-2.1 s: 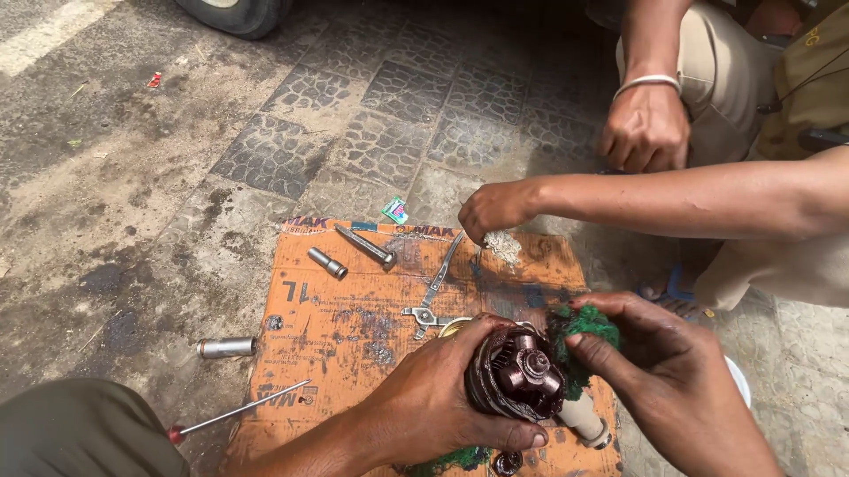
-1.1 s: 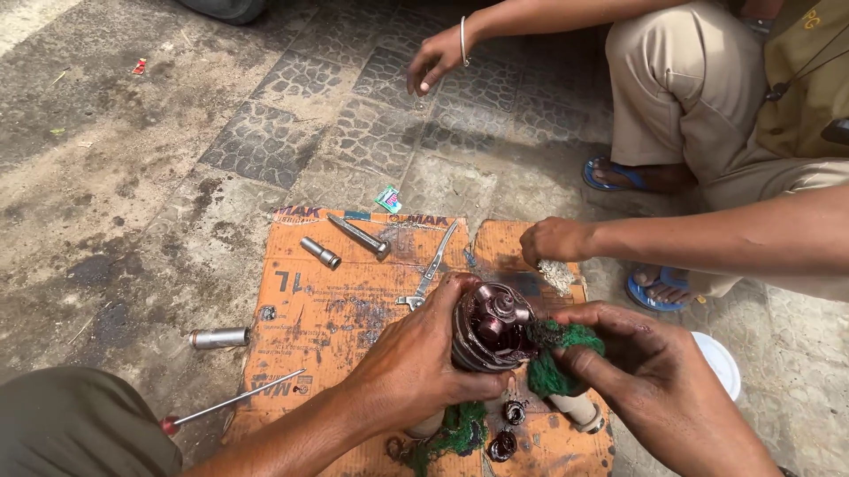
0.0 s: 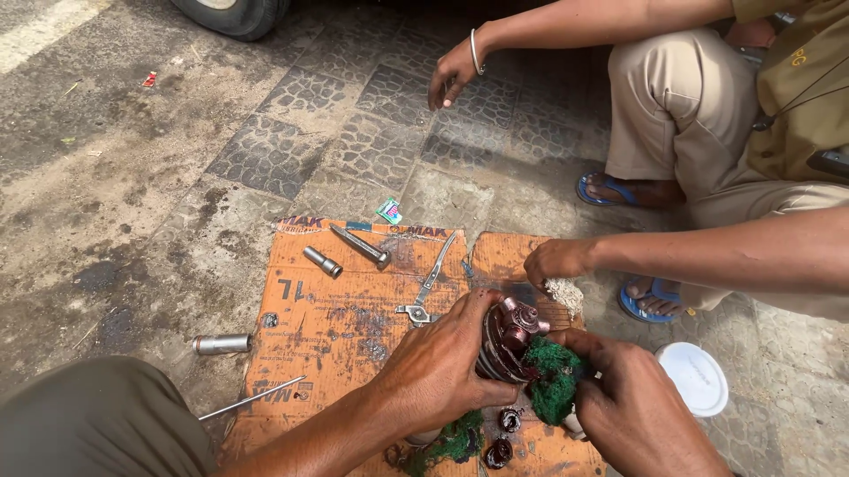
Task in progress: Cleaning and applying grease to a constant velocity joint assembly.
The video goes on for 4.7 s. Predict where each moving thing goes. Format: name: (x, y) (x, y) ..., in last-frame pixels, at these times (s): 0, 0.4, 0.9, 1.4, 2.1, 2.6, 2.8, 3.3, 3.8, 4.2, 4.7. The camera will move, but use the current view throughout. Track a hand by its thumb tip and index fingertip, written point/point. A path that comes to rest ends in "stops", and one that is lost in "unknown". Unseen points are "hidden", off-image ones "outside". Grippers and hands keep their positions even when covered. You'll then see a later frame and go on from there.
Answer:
greasy CV joint with rubber boot: (509, 339) (517, 334) (511, 323) (511, 345) (507, 359) (506, 359) (503, 359) (514, 352) (506, 350) (507, 342) (495, 345)
green cotton waste wad: (553, 378) (549, 370) (587, 351) (609, 320) (527, 326) (537, 336) (533, 327) (552, 310) (529, 318) (563, 335) (532, 333)
left hand: (511, 402)/(487, 295) (519, 398)/(492, 292) (521, 385)/(485, 283) (515, 412)/(492, 303) (523, 421)/(510, 319) (520, 419)/(512, 317) (518, 419)/(513, 319) (515, 414)/(512, 318) (513, 411)/(508, 313) (512, 410)/(502, 312) (508, 411)/(497, 318)
right hand: (578, 383)/(548, 349) (550, 394)/(542, 360) (607, 361)/(586, 338) (635, 328)/(621, 297) (557, 360)/(539, 321) (534, 355)/(535, 327) (523, 344)/(534, 323) (574, 324)/(569, 295) (544, 341)/(552, 319) (577, 317)/(575, 291) (542, 366)/(531, 320)

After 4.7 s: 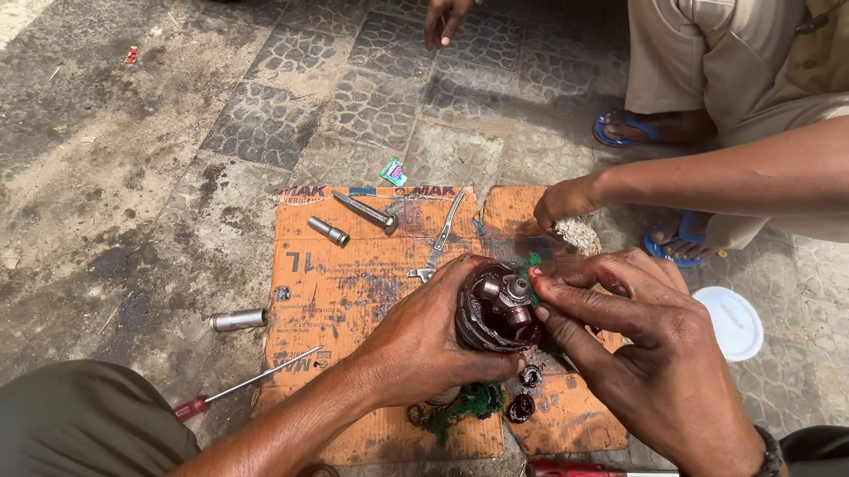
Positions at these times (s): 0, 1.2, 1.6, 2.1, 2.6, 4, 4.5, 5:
greasy CV joint with rubber boot: (499, 306) (522, 368) (522, 360) (519, 351) (505, 320) (513, 332) (512, 337) (522, 330)
green cotton waste wad: (537, 291) (666, 295) (685, 326) (594, 335) (552, 322) (525, 360) (513, 357) (516, 358)
left hand: (515, 375)/(499, 276) (527, 452)/(533, 315) (548, 431)/(536, 308) (533, 418)/(530, 303) (526, 386)/(516, 291) (512, 405)/(525, 291) (504, 419)/(525, 288) (541, 408)/(520, 282)
right hand: (549, 326)/(536, 278) (710, 283)/(692, 265) (749, 292)/(725, 265) (641, 326)/(638, 299) (601, 398)/(551, 335) (608, 433)/(557, 339) (608, 463)/(549, 338) (557, 412)/(526, 353)

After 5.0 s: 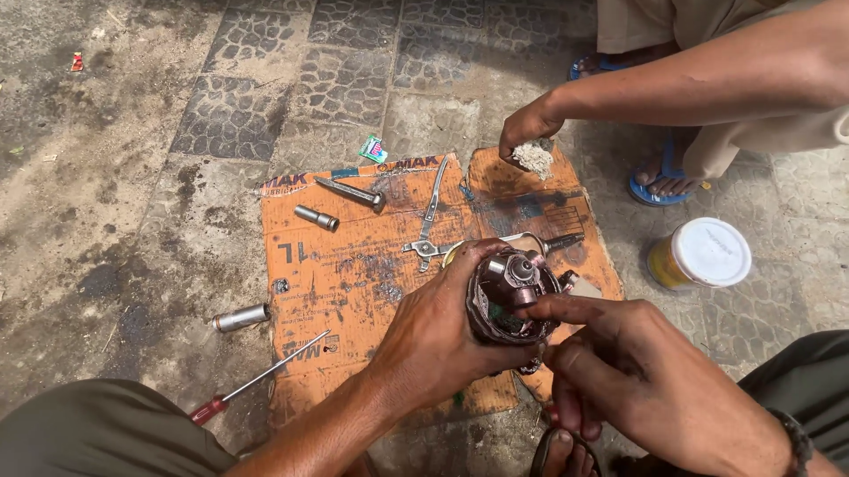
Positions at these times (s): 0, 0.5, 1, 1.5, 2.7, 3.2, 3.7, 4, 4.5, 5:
greasy CV joint with rubber boot: (511, 295) (543, 338) (534, 319) (540, 315) (520, 311) (532, 335) (540, 329) (541, 319) (530, 310) (526, 311)
green cotton waste wad: (509, 322) (518, 333) (526, 343) (546, 340) (523, 327) (540, 362) (543, 350) (553, 347) (593, 342) (647, 319)
left hand: (538, 366)/(504, 250) (559, 423)/(549, 295) (546, 382)/(535, 274) (552, 386)/(533, 269) (542, 368)/(519, 263) (548, 403)/(538, 256) (547, 403)/(543, 282) (545, 386)/(539, 270) (538, 380)/(524, 264) (534, 373)/(519, 260)
right hand: (554, 367)/(519, 316) (579, 370)/(596, 385) (556, 343)/(547, 345) (578, 349)/(572, 321) (560, 332)/(532, 318) (562, 350)/(553, 349) (562, 344)/(536, 342) (577, 343)/(537, 320) (642, 351)/(602, 339) (709, 310)/(657, 292)

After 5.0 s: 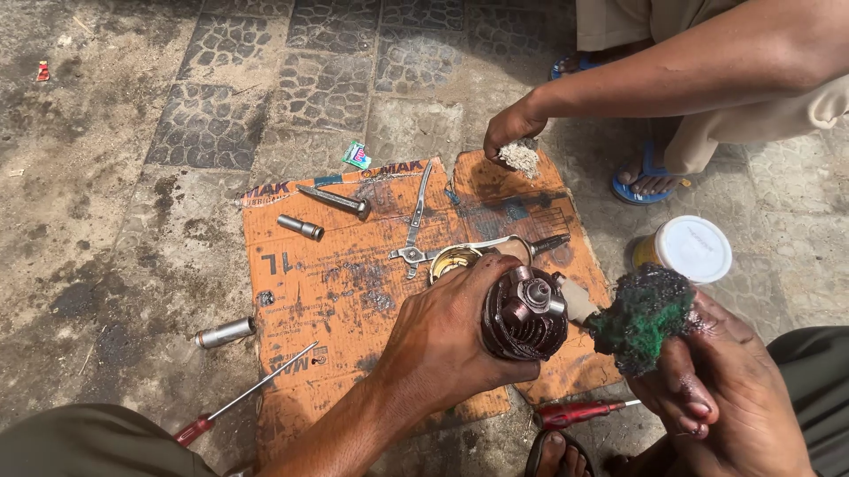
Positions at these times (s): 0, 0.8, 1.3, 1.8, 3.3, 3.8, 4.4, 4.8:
greasy CV joint with rubber boot: (524, 314) (548, 324) (552, 326) (462, 284) (407, 287) (369, 265) (419, 274) (441, 264)
green cotton waste wad: (643, 318) (611, 361) (591, 389) (762, 344) hidden hidden hidden hidden
stringy green cotton waste rag: hidden hidden hidden (467, 348) (467, 348) (467, 348) (460, 365) (523, 344)
left hand: (535, 377)/(515, 263) (542, 390)/(530, 284) (543, 391)/(530, 279) (497, 342)/(460, 256) (449, 334)/(425, 264) (416, 311)/(390, 250) (452, 328)/(418, 246) (472, 324)/(439, 236)
right hand: (704, 307)/(651, 291) (594, 338)/(605, 333) (585, 355)/(594, 380) (833, 331)/(777, 314) (802, 377)/(795, 368) (468, 163)/(472, 170) (488, 371)/(484, 344) (533, 293)/(516, 289)

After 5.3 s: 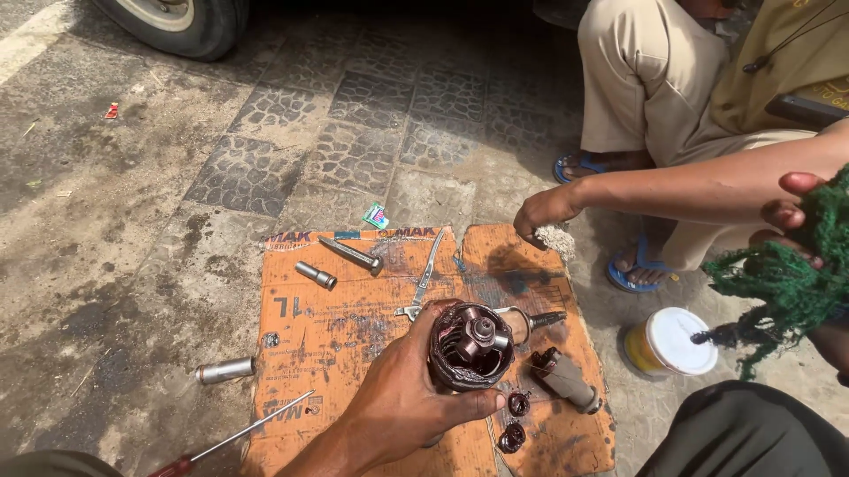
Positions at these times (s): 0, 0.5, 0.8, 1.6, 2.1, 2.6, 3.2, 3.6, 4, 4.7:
greasy CV joint with rubber boot: (471, 347) (494, 354) (480, 341) (472, 342) stops
stringy green cotton waste rag: (783, 285) (662, 321) (636, 318) (614, 354) (617, 343) (611, 352) (595, 371) (576, 355) (567, 373) (527, 399)
left hand: (504, 406)/(468, 319) (530, 415)/(492, 323) (513, 396)/(478, 320) (499, 397)/(467, 317) (496, 396)/(469, 315) (495, 392)/(467, 318) (498, 395)/(465, 317) stops
right hand: (588, 249)/(572, 244) (651, 274)/(627, 252) (619, 323)/(611, 277) (600, 296)/(578, 263) (587, 308)/(587, 269) (594, 346)/(596, 236) (567, 343)/(558, 261) (566, 363)/(554, 301) (559, 324)/(554, 344) (537, 401)/(511, 363)

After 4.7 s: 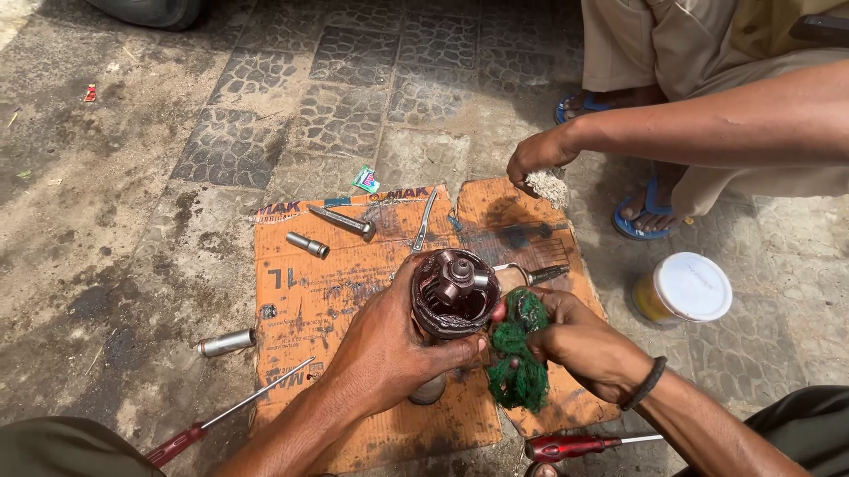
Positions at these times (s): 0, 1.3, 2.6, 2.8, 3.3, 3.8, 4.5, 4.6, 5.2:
stringy green cotton waste rag: (519, 352) (553, 360) (555, 334) (560, 332) (592, 362) (608, 267) (569, 301) (564, 303) (562, 305)
right hand: (531, 355)/(505, 319) (539, 306)/(505, 260) (536, 304)/(507, 268) (542, 312)/(510, 271) (538, 285)/(533, 298) (623, 269)/(595, 218) (583, 272)/(591, 301) (570, 286)/(566, 298) (555, 287)/(562, 289)

